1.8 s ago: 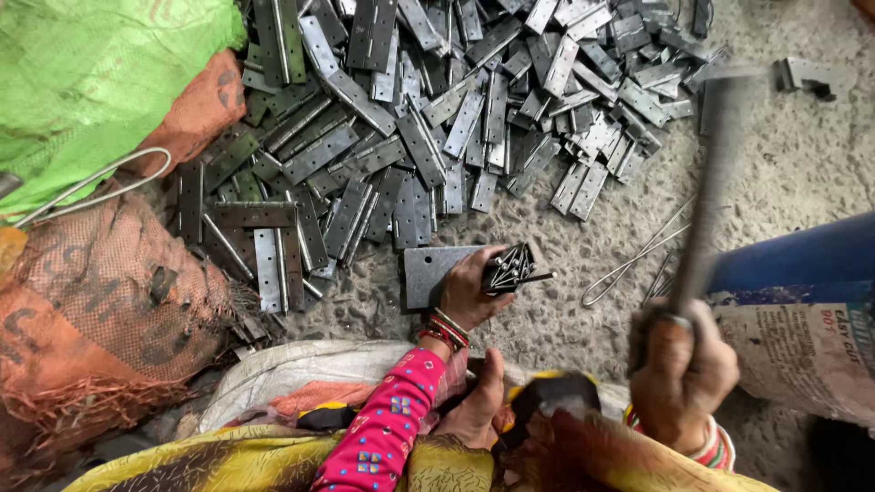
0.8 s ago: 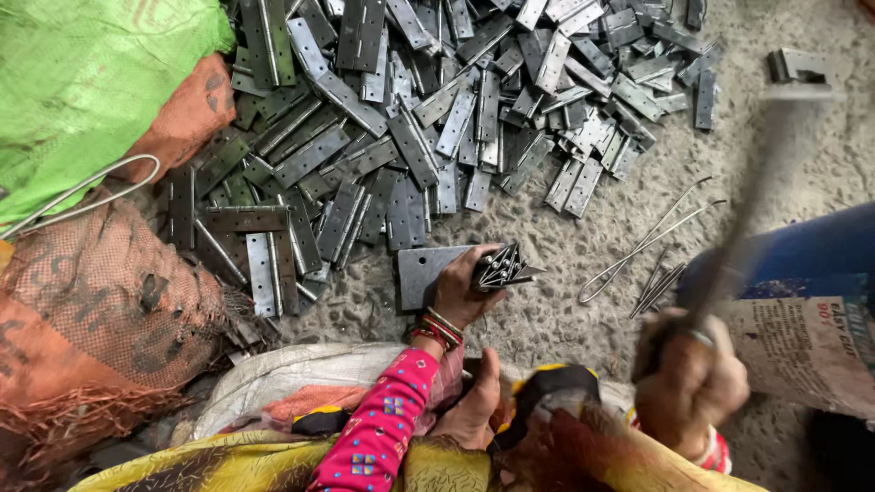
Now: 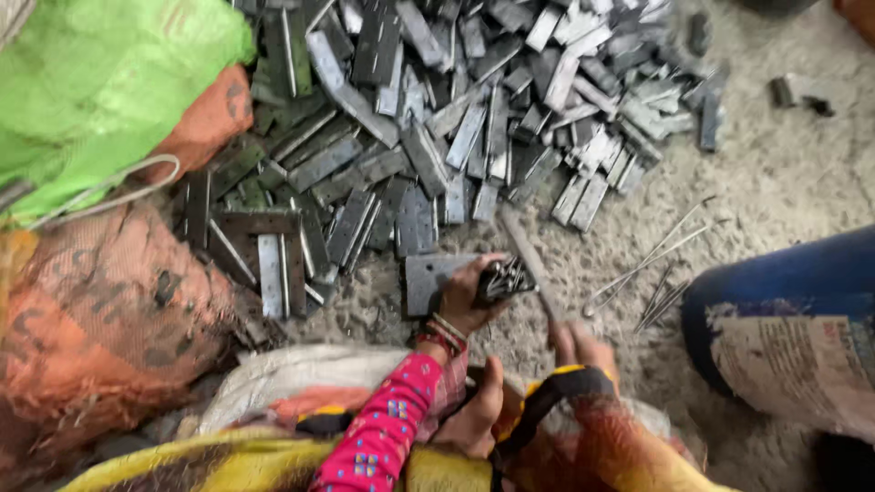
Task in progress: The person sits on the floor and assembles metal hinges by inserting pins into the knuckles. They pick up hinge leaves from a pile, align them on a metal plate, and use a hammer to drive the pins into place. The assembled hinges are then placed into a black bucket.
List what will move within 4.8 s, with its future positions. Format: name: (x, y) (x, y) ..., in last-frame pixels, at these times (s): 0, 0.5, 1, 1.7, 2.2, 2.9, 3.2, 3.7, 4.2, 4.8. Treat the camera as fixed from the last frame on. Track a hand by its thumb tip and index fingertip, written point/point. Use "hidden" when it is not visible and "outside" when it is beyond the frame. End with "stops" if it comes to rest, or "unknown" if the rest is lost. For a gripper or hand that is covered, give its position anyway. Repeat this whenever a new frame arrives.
metal rod hammer: (530, 267) (513, 260) (522, 258) (758, 285) (759, 274) (511, 255) (772, 303) (764, 293) (758, 275) (611, 271)
right hand: (557, 327)/(554, 331) (545, 322)/(549, 320) (551, 315)/(550, 321) (581, 336)/(581, 319) (682, 383)/(637, 353) (536, 310)/(539, 318) (607, 347)/(595, 332) (588, 343)/(575, 329) (648, 355)/(622, 335) (582, 318)/(589, 305)

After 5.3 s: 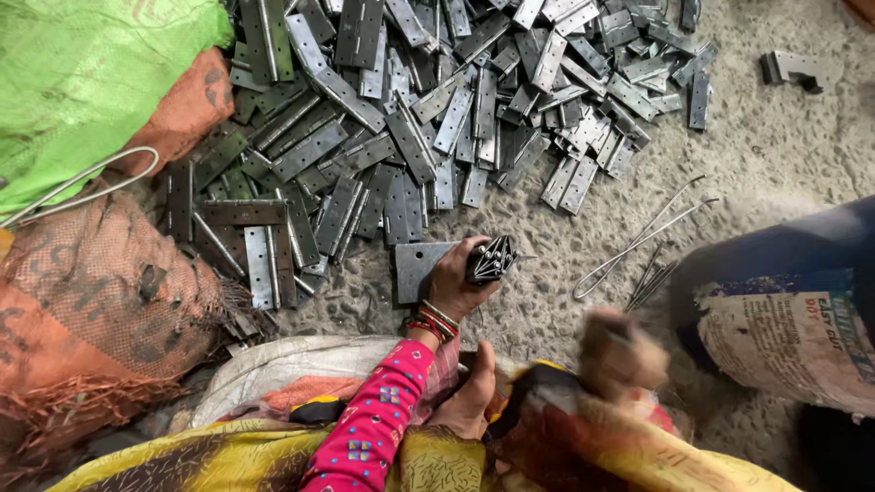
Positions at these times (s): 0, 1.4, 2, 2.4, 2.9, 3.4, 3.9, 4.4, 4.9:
metal rod hammer: (684, 273) (633, 234) (721, 294) (574, 229) (558, 229) (546, 234) (564, 235) (529, 271) hidden
left hand: (504, 278)/(486, 239) (501, 278)/(489, 241) (500, 277)/(487, 240) (501, 275)/(487, 241) (503, 275)/(488, 241) (506, 277)/(491, 242) (504, 278)/(490, 244) (478, 258)/(468, 251) (505, 267)/(507, 260)
right hand: (569, 307)/(569, 299) (570, 318)/(560, 314) (628, 368)/(600, 350) (595, 295)/(573, 306) (571, 310)/(562, 318) (566, 309)/(557, 330) (579, 299)/(565, 312) (545, 301)/(559, 280) (530, 295)/(514, 284)

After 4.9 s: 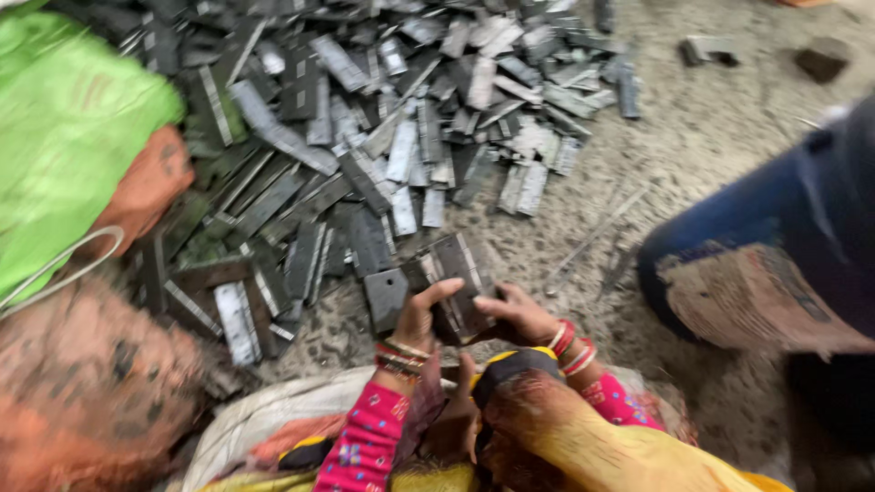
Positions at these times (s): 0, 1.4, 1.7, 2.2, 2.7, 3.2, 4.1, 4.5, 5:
stack of metal hinges: (454, 287) outside outside hidden hidden hidden hidden hidden hidden
steel hinge: hidden hidden hidden hidden (348, 161) (356, 191) hidden hidden hidden
steel hinge: hidden hidden hidden hidden hidden hidden (302, 240) (348, 199) (393, 265)
left hand: (451, 282)/(454, 274) (370, 292)/(375, 277) (335, 285)/(336, 266) (288, 283)/(294, 279) (344, 274)/(350, 271) (319, 262)/(332, 262) (287, 289)/(288, 291) (284, 280)/(285, 288) (297, 277)/(303, 278)
right hand: (484, 303)/(470, 295) outside (743, 153)/(698, 165) (412, 176)/(435, 164) (352, 193)/(370, 176) (372, 203)/(368, 199) (315, 253)/(292, 234) (354, 221)/(352, 197) (397, 293)/(388, 268)

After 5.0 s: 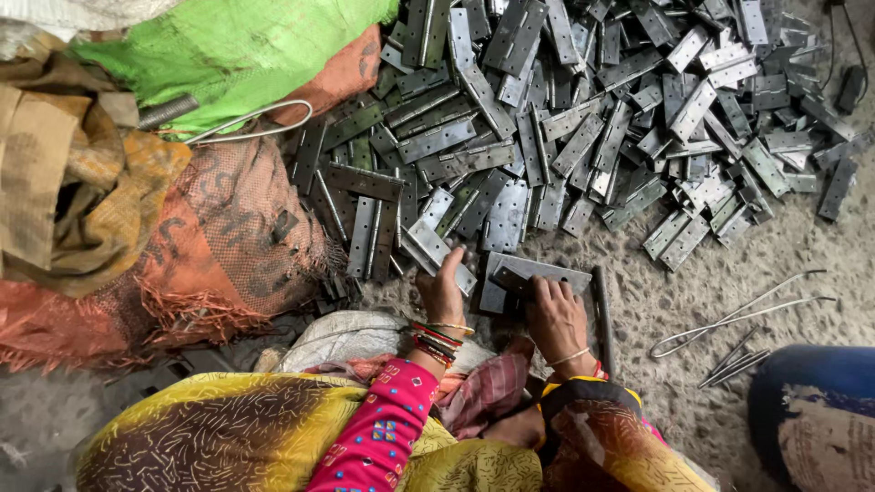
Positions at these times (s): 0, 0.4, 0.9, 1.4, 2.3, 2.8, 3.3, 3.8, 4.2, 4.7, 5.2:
metal rod hammer: (602, 321) (602, 321) (602, 321) (602, 321) (602, 321) (602, 321) (602, 321) (602, 321) (602, 321) outside (584, 295)
stack of metal hinges: (437, 256) (469, 264) (487, 286) (466, 280) (472, 260) (473, 262) (480, 271) (470, 279) (465, 275) (455, 270) (462, 267)
dark brownish metal hinge: (364, 182) (364, 182) (360, 173) (425, 194) (504, 277) (515, 280) (521, 288) (554, 276) stops
steel hinge: (540, 277) (516, 261) hidden hidden hidden hidden hidden hidden hidden hidden hidden
left hand: (458, 251)/(456, 251) (476, 243)/(480, 248) (492, 265)/(499, 273) (476, 265)/(475, 263) (502, 261)/(493, 260) (506, 265)/(495, 252) (508, 263)/(493, 260) (485, 255)/(481, 253) (481, 257)/(481, 254) (468, 252)/(465, 246) (476, 253)/(470, 246)
right hand: (530, 304)/(535, 278) (526, 271)/(530, 245) (378, 189)/(381, 156) (438, 203)/(442, 204) (524, 294)/(520, 291) (536, 290)/(524, 292) (540, 298)/(524, 299) (586, 286)/(597, 258) (602, 341)/(623, 339) (692, 327)/(710, 314) (581, 336)/(592, 346)

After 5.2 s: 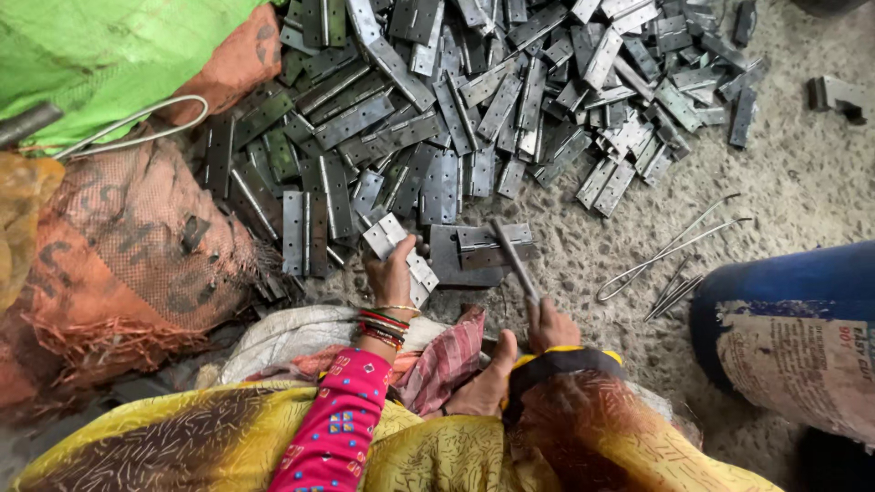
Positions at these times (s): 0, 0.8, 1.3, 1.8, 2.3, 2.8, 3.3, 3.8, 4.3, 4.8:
metal rod hammer: (517, 262) (573, 210) stops
stack of metal hinges: (399, 257) (421, 267) (426, 251) (430, 258) (441, 268) (437, 264) (449, 267) (442, 262) stops
steel hinge: hidden hidden (551, 175) (548, 160) (447, 266) hidden hidden hidden hidden hidden
steel hinge: hidden (561, 148) (561, 148) (561, 148) (561, 148) (557, 153) (500, 247) hidden hidden hidden
shiny steel hinge: (606, 186) (606, 186) (606, 186) (606, 186) (606, 186) (606, 186) (606, 186) (606, 179) (611, 205) (493, 269)
left hand: (410, 240)/(404, 234) (437, 249)/(434, 241) (444, 251)/(447, 243) (446, 249)/(448, 238) (447, 260)/(446, 251) (441, 245)/(457, 247) (441, 248)/(445, 242) (447, 250)/(452, 242) (447, 250)/(452, 244) (444, 251)/(444, 242)
right hand: (531, 302)/(543, 310) (506, 252)/(521, 240) (540, 173)/(542, 181) (560, 176)/(558, 179) (500, 210)/(504, 197) (558, 151)/(562, 154) (507, 221)/(499, 229) (604, 196)/(627, 203) (626, 213)/(623, 214) (484, 274)/(485, 251)

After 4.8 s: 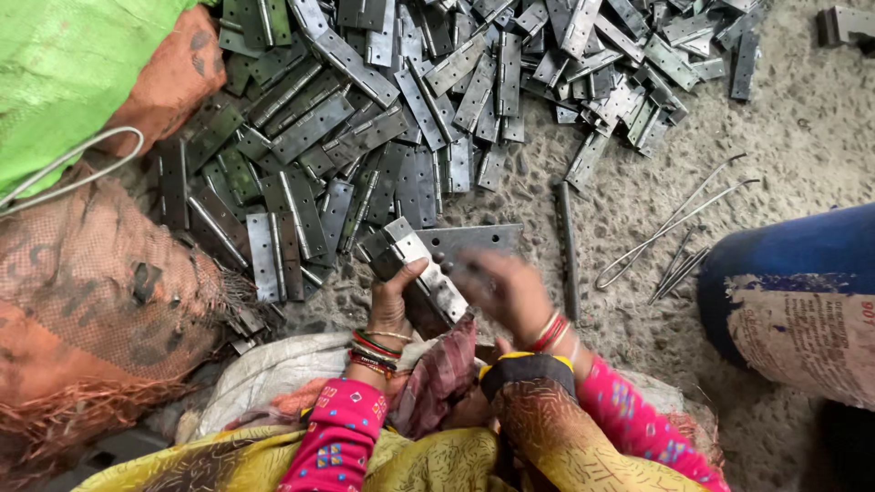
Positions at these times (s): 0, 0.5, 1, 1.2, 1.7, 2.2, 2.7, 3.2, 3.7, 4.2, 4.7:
metal rod hammer: (567, 250) (567, 250) (567, 250) (567, 250) (558, 245) (563, 242) (772, 331) (756, 352) (657, 239) (524, 231) (548, 227)
stack of metal hinges: (416, 275) (415, 276) (413, 280) (420, 282) (449, 255) (465, 268) (468, 266) stops
steel hinge: (587, 160) (592, 152) (528, 210) (428, 288) hidden hidden hidden hidden hidden hidden hidden
left hand: (420, 263)/(420, 252) (412, 267)/(427, 253) (408, 261)/(413, 252) (420, 268)/(426, 255) (480, 270)/(446, 229) (482, 280)/(455, 235) (483, 275)/(461, 238) (483, 276)/(463, 242) stops
right hand: (463, 286)/(463, 260) (573, 168)/(612, 158) (546, 222)/(545, 219) (469, 279)/(474, 280) (541, 291)/(565, 286) (576, 274)/(572, 285) (566, 307)/(557, 315) (599, 328)/(580, 312) (570, 305)/(568, 294) (543, 312)/(541, 305) (566, 298)/(552, 305)

